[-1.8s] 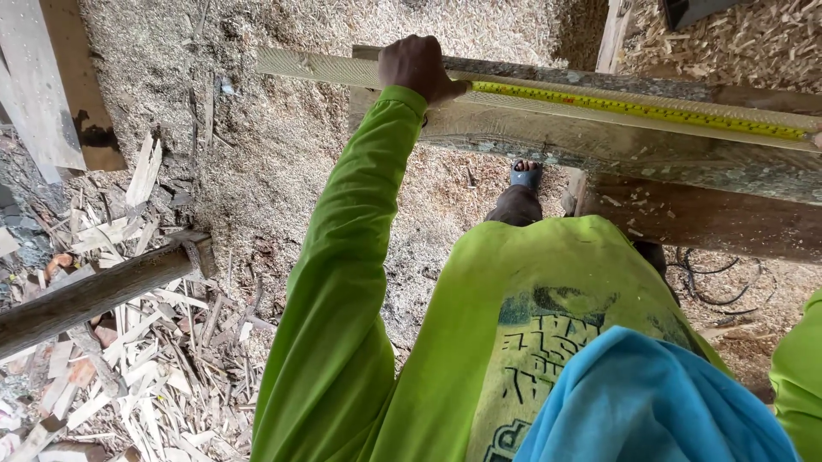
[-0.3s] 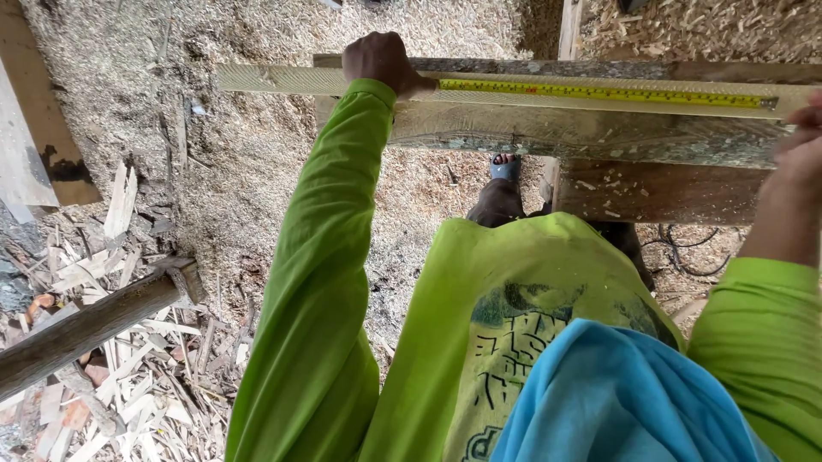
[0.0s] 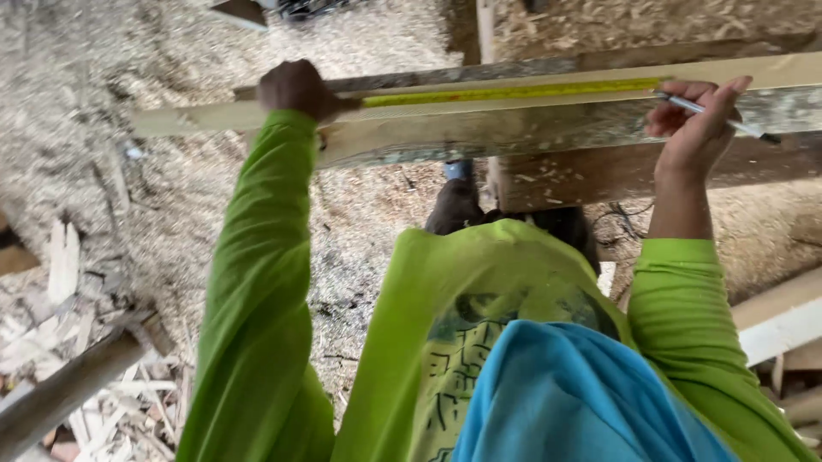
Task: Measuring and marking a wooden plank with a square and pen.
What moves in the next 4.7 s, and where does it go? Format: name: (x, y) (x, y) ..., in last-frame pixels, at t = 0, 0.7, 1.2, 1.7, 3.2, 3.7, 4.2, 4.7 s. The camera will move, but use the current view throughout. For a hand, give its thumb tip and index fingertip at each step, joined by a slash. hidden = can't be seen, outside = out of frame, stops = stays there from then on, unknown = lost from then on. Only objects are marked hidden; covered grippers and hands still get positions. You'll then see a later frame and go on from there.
yellow tape measure: (501, 92) (517, 103) (534, 99) (561, 103) (559, 91) (560, 87) stops
white pen with black ends: (717, 117) (496, 145) (493, 123) (595, 168) (489, 153) (464, 146) (463, 144) (487, 138)
left hand: (358, 106)/(312, 105) (364, 117)/(322, 115) (405, 113)/(365, 104) (414, 110)/(369, 106) (403, 106)/(356, 99) stops
right hand: (742, 90)/(677, 99) (459, 134)/(460, 136) (457, 113)/(460, 116) (557, 146)/(551, 150) (486, 152)/(476, 102) (467, 147)/(458, 95) (465, 146)/(455, 93) (491, 139)/(481, 89)

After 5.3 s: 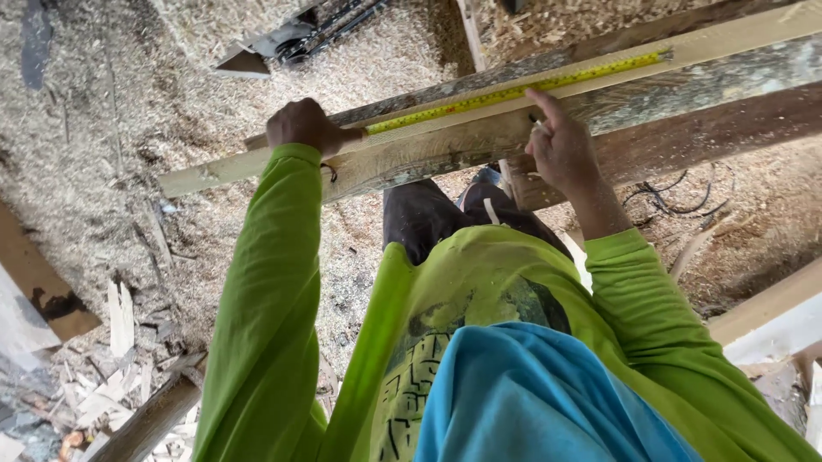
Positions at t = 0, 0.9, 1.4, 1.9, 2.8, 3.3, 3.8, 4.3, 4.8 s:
yellow tape measure: (507, 94) (507, 94) (506, 96) (510, 95) (507, 102) (514, 92) (517, 70) (481, 98) (490, 102)
white pen with black ends: (539, 126) (642, 90) (594, 107) (582, 110) (469, 143) (486, 136) (505, 127) (527, 117) (781, 33)
left hand: (365, 137)/(320, 143) (368, 138)/(321, 145) (366, 139)/(321, 145) (366, 138)/(320, 144) (365, 142)/(322, 148) (369, 138)/(330, 143) (371, 122)/(324, 127) (360, 136)/(318, 147) (363, 145)/(318, 155)
right hand: (541, 126)/(532, 90) (636, 93)/(621, 71) (587, 105)/(572, 83) (573, 109)/(560, 87) (468, 147)/(451, 121) unknown

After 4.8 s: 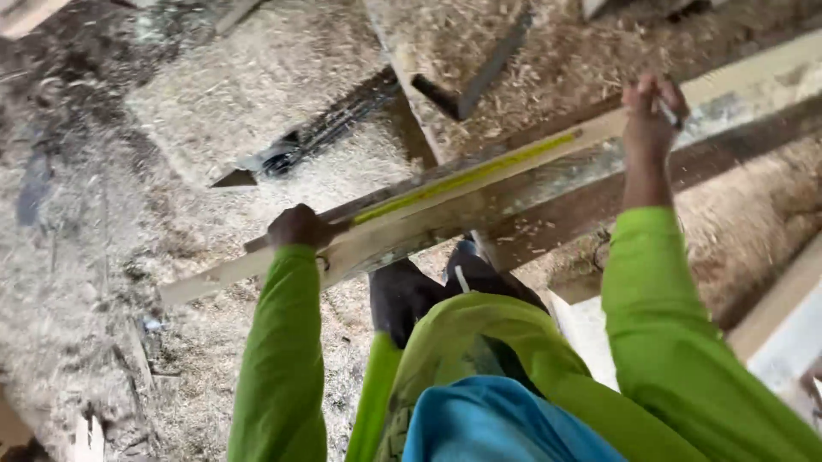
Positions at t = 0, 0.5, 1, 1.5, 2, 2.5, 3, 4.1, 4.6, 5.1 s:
yellow tape measure: (456, 180) (463, 169) (455, 174) (455, 150) (469, 178) (491, 172) (498, 178) (508, 173) (488, 230) (408, 265)
white pen with black ends: (665, 110) (631, 112) (617, 125) (619, 94) (641, 126) (670, 126) (460, 205) (467, 202) (508, 57) (503, 42)
metal try square with black handle: (480, 83) (480, 83) (480, 83) (480, 83) (480, 83) (480, 83) (480, 83) (480, 83) (472, 76) (520, 39)
left hand: (353, 226)/(313, 238) (348, 222)/(309, 237) (348, 218)/(308, 223) (349, 214)/(315, 225) (366, 226)/(326, 237) (375, 222)/(337, 229) (389, 215)/(354, 222) (393, 214)/(357, 219) (407, 264)/(400, 274) (423, 249)/(395, 232)
right hand: (645, 74)/(640, 82) (586, 111)/(591, 101) (575, 121)/(580, 107) (573, 98)/(578, 82) (599, 125)/(603, 112) (629, 117)/(642, 101) (427, 206)/(433, 206) (432, 201)/(445, 203) (488, 69)/(495, 62) (500, 48)/(511, 34)

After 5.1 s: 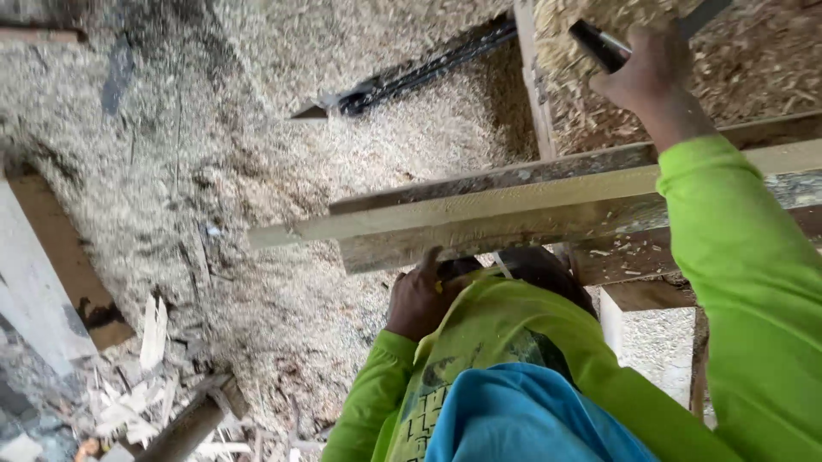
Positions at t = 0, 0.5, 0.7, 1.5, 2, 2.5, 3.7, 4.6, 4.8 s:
yellow tape measure: (450, 281) (605, 88) (588, 88) stops
white pen with black ends: (619, 45) (772, 252) outside (484, 172) (423, 177) (431, 169) (402, 171) (473, 208) (472, 204)
metal try square with black handle: (642, 49) outside outside (294, 206) (271, 234) (274, 223) stops
left hand: (468, 280)/(443, 251) (651, 97)/(640, 83) (706, 136)/(693, 117) (313, 213)/(315, 206) (309, 224)/(313, 210) (316, 220)/(317, 208) (301, 212)/(298, 202) (305, 209)/(305, 200) (305, 212)/(306, 201)
right hand: (612, 52)/(632, 36) outside (817, 346)/(798, 348) (471, 195)/(472, 203) (410, 191)/(425, 189) (420, 180)/(432, 183) (392, 184)/(409, 184) (470, 196)/(451, 195) (465, 188)/(448, 188)

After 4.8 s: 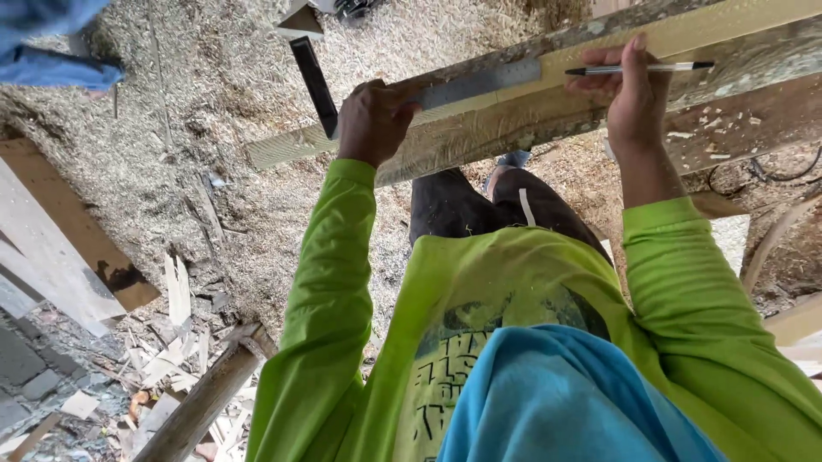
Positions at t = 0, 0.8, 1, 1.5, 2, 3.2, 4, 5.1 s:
white pen with black ends: (640, 68) (645, 57) (645, 51) (601, 78) (602, 73) (663, 74) (730, 61) (743, 85)
metal try square with black handle: (434, 95) (434, 91) (432, 85) (422, 107) (424, 104) (439, 100) (428, 98) (428, 96)
left hand: (417, 105)/(416, 92) (416, 104)/(413, 89) (412, 100)/(407, 83) (404, 115)/(406, 93) (406, 116)/(403, 101) (417, 115)/(413, 97) (411, 111)/(409, 93) (410, 109)/(404, 96)
right hand: (644, 43)/(598, 56) (649, 31)/(600, 49) (650, 27)/(596, 45) (608, 46)/(577, 62) (608, 46)/(575, 63) (672, 50)/(630, 48) (737, 30)/(714, 12) (754, 59)/(761, 33)

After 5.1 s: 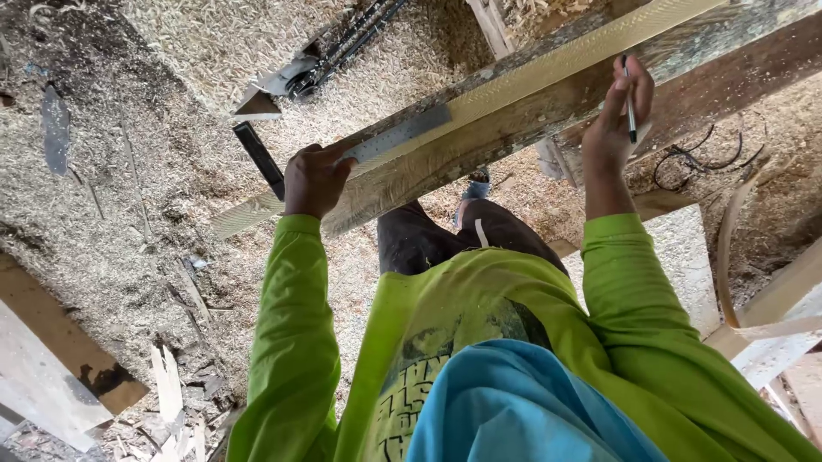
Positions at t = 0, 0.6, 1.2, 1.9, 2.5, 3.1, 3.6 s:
white pen with black ends: (629, 100) (624, 102) (615, 106) (509, 98) stops
right hand: (629, 79)/(632, 58) (623, 82)/(627, 60) (610, 81)/(599, 66) (477, 98)/(475, 106) (480, 95)/(479, 102) (481, 100)/(484, 107) (482, 101)/(485, 109)

